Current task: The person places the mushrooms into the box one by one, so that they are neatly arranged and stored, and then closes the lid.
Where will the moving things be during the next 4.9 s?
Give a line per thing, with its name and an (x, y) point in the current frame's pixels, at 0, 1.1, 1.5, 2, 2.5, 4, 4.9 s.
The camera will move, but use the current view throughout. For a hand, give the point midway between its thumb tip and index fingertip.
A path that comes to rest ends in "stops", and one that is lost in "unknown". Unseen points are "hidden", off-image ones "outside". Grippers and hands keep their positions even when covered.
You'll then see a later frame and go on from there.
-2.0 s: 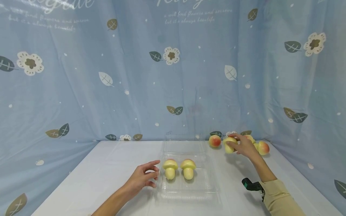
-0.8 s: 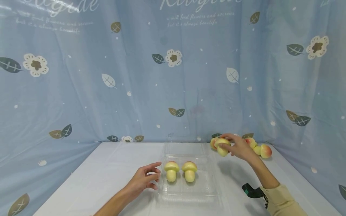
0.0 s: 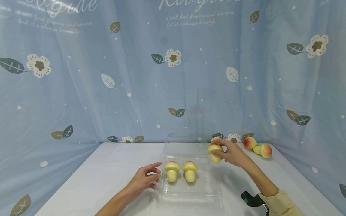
yellow toy mushroom with red-tipped cap: (215, 153) (206, 163) (205, 164) (203, 165) (203, 167) (200, 170) (201, 170)
right hand: (212, 150) (202, 160) (201, 161) (199, 162) (198, 164) (201, 168) (213, 152)

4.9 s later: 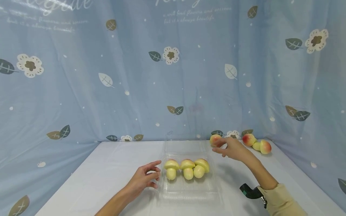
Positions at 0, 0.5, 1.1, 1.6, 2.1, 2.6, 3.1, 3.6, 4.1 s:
right hand: (212, 150) (225, 140) (241, 133) (254, 134) (261, 139) (264, 144) (267, 145) (264, 145) (261, 147)

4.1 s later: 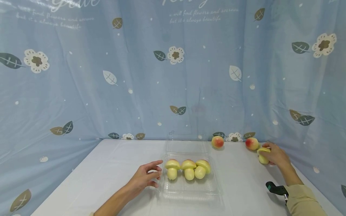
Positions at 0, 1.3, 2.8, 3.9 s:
yellow toy mushroom with red-tipped cap: (264, 155) (262, 152) (250, 142) (236, 146)
right hand: (263, 150) (262, 147) (246, 137) (230, 141)

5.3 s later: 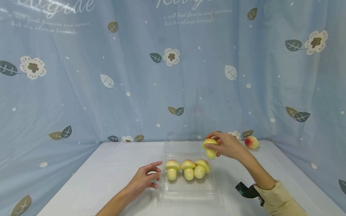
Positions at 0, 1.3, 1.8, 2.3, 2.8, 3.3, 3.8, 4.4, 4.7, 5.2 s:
yellow toy mushroom with red-tipped cap: (210, 148) (189, 159) (181, 166) (175, 173) (170, 178) (169, 179) (169, 180) stops
right hand: (205, 144) (183, 157) (174, 164) (168, 171) (163, 175) (164, 177) (166, 180) (167, 182) stops

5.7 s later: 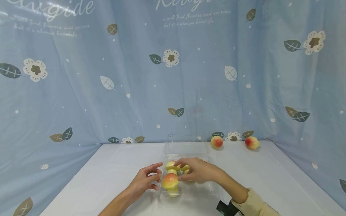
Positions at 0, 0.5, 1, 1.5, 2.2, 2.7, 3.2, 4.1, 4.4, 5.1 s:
right hand: (175, 175) (186, 161) (198, 149) (210, 143) (214, 143) (218, 141) (217, 139) (215, 140) (217, 141) (220, 143)

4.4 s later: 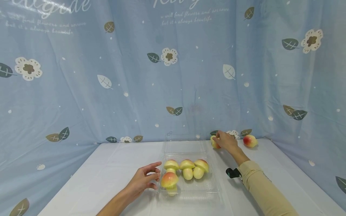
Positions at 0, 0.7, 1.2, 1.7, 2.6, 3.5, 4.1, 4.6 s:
yellow toy mushroom with red-tipped cap: (215, 142) (217, 143) (220, 144) stops

